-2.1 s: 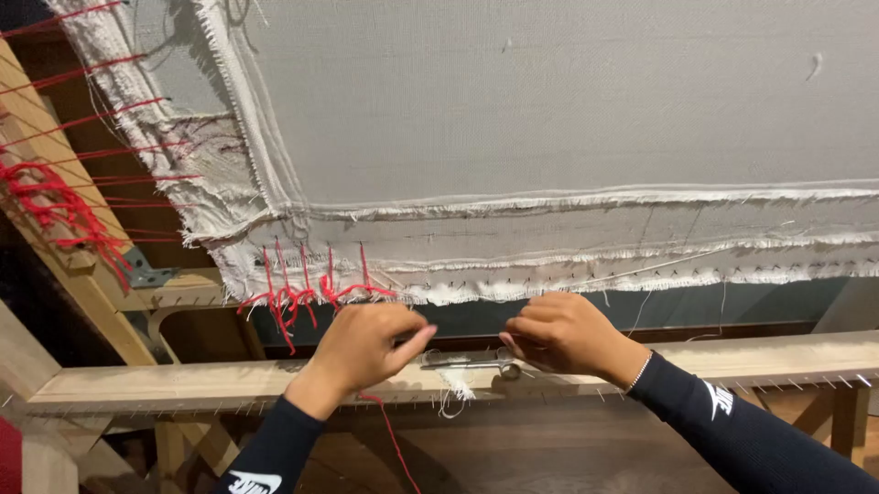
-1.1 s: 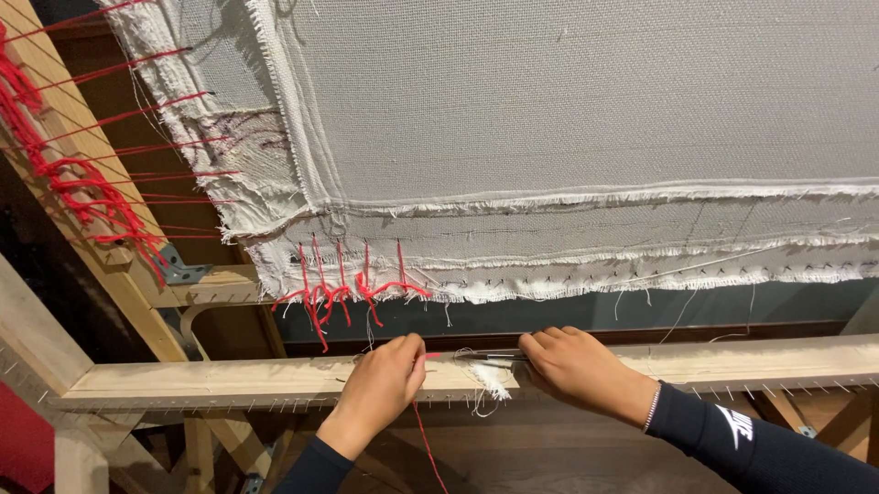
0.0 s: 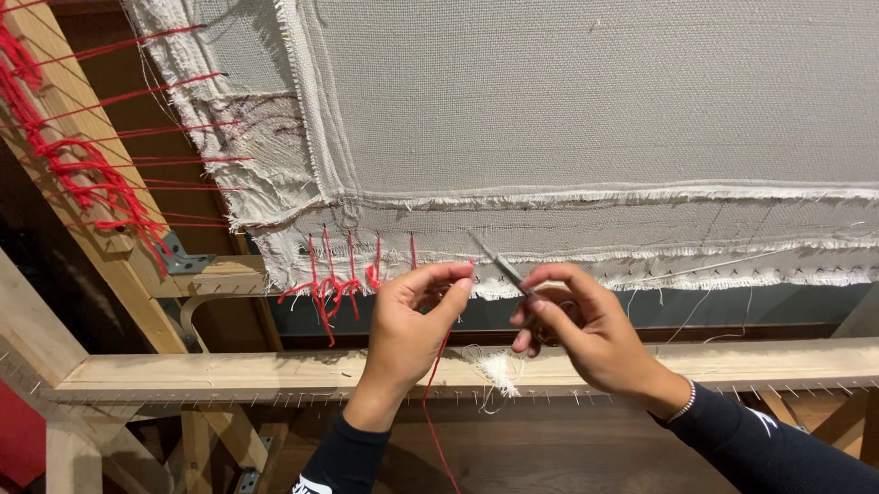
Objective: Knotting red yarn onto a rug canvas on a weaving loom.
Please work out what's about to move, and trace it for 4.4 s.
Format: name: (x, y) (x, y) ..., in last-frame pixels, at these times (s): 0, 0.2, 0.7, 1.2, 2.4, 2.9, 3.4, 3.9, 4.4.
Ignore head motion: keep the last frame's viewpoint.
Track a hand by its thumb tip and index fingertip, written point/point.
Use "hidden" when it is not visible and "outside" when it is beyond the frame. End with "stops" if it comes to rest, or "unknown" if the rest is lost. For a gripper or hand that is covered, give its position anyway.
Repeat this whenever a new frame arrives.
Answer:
small silver scissors: (514, 276) (543, 290) (553, 264) (471, 273) (435, 266) (440, 268) (436, 275) (497, 282) (499, 267)
long red yarn strand: (427, 391) (426, 393) (437, 361) (424, 356) (421, 358) (422, 352) (429, 358) (439, 349) (441, 345)
left hand: (466, 284)/(472, 270) (457, 298)/(461, 281) (437, 266)/(441, 252) (423, 261)/(423, 245) (410, 257)/(411, 245) (386, 252)/(380, 232) (406, 256)/(403, 242) (431, 237)/(431, 228) (433, 234)/(432, 228)
right hand: (541, 309)/(526, 284) (539, 344)/(521, 275) (542, 275)/(535, 258) (461, 269)/(456, 249) (446, 272)/(424, 239) (450, 261)/(426, 233) (453, 274)/(427, 243) (472, 268)/(466, 248) (477, 260)/(469, 244)

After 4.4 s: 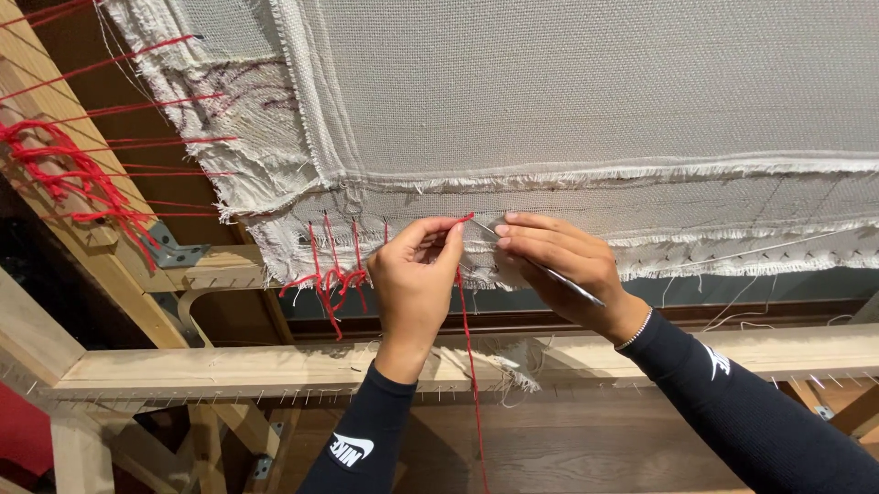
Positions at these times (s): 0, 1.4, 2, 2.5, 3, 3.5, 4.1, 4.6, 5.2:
small silver scissors: (552, 274) (535, 264) (525, 265) (510, 380) (508, 362) (507, 347) stops
long red yarn strand: (470, 357) (468, 360) (468, 361) (469, 365) (472, 364) (475, 350) (475, 321) (476, 326) (475, 332)
left hand: (458, 227)/(456, 220) (461, 227)/(457, 218) (463, 229)/(457, 217) (460, 226)/(456, 216) (467, 232)/(464, 220) (467, 219)/(461, 212) (472, 217)/(470, 210) (477, 232)/(477, 209) (471, 255)/(464, 233)
right hand: (511, 258)/(503, 241) (497, 255)/(491, 235) (493, 255)/(487, 233) (526, 377)/(515, 359) (527, 366)/(522, 350) (496, 259)/(476, 261) (484, 261)/(473, 259) (509, 309)/(502, 298) (503, 281)/(497, 267)

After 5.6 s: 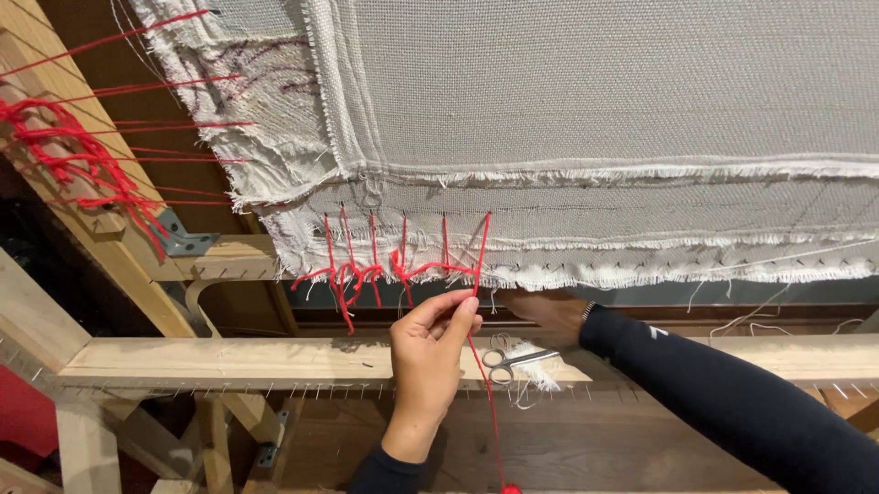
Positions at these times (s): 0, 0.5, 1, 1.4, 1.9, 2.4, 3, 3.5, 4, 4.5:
small silver scissors: (518, 360) (518, 360) (500, 394) (580, 367) (590, 354) (610, 360) (574, 365) (572, 359) (580, 368) (647, 451)
long red yarn strand: (481, 368) (487, 391) (489, 407) (491, 402) (493, 403) (492, 401) (494, 404) (498, 426) (493, 466) (493, 466)
left hand: (470, 305)/(471, 291) (478, 305)/(482, 299) (475, 307)/(477, 297) (478, 310)/(482, 298) (488, 322)/(488, 303) (489, 327)/(488, 306) (490, 333)/(490, 305) (492, 333)/(492, 305) (472, 305)/(483, 303) (485, 317)/(484, 299)
right hand: (500, 297)/(496, 294) (496, 330)/(487, 339) (491, 410)/(493, 387) (506, 393)/(489, 360) (606, 330)/(584, 324) (654, 341)/(615, 372) (588, 397)/(616, 381) (586, 384)/(592, 381) (620, 369)/(610, 361) (496, 284)/(485, 245)

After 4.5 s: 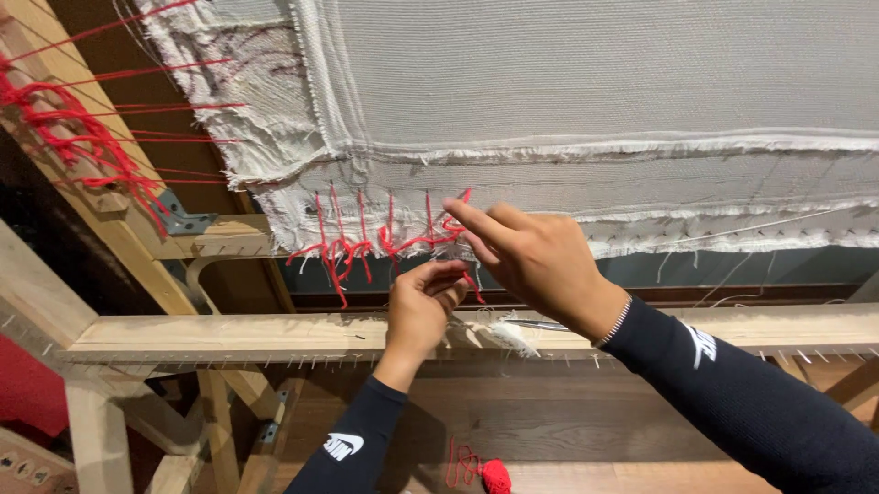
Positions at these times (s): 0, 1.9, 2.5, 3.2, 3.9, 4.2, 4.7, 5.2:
long red yarn strand: (460, 464) hidden (468, 453) hidden (546, 378) (533, 410) stops
short piece of red yarn: (456, 214) (481, 241) (474, 239) (465, 230) (464, 229) (460, 231) (457, 229) (472, 236)
left hand: (466, 283)/(464, 266) (475, 263)/(484, 252) (469, 262)/(476, 252) (464, 253)/(467, 239) (462, 249)/(468, 236) (458, 252)/(462, 238) (453, 251)/(460, 233) (442, 265)/(445, 255)

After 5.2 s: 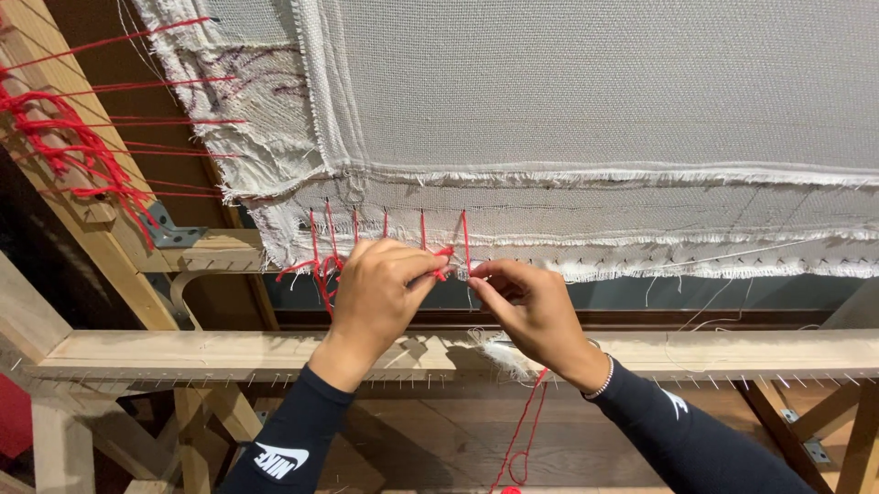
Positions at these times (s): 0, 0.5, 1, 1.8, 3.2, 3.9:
left hand: (437, 273)/(441, 263) (438, 263)/(432, 267) (447, 285)/(441, 288) (459, 297)/(467, 287) (461, 266)/(460, 264) (448, 241)/(447, 242)

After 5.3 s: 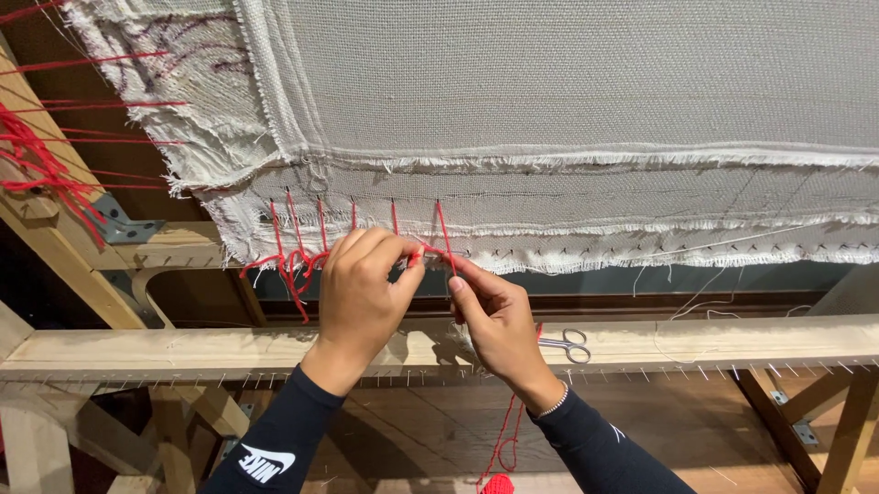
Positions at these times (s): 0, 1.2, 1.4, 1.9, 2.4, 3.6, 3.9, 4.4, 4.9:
short piece of red yarn: (446, 243) (448, 235) (450, 233) (457, 231) (455, 236) (439, 241) (438, 242) (433, 242) (425, 243)
left hand: (419, 261)/(409, 253) (449, 286)/(445, 271) (455, 281)/(455, 267) (461, 271)/(463, 263) (445, 239)/(445, 234) (421, 234)/(421, 226) (417, 230)/(419, 225) (411, 228)/(414, 224) (403, 227)/(404, 223)
right hand: (453, 284)/(446, 254) (456, 283)/(447, 254) (459, 279)/(447, 252) (469, 277)/(462, 249) (464, 282)/(458, 256) (463, 310)/(453, 278) (465, 311)/(455, 277) (465, 320)/(445, 282) (441, 318)/(422, 283)

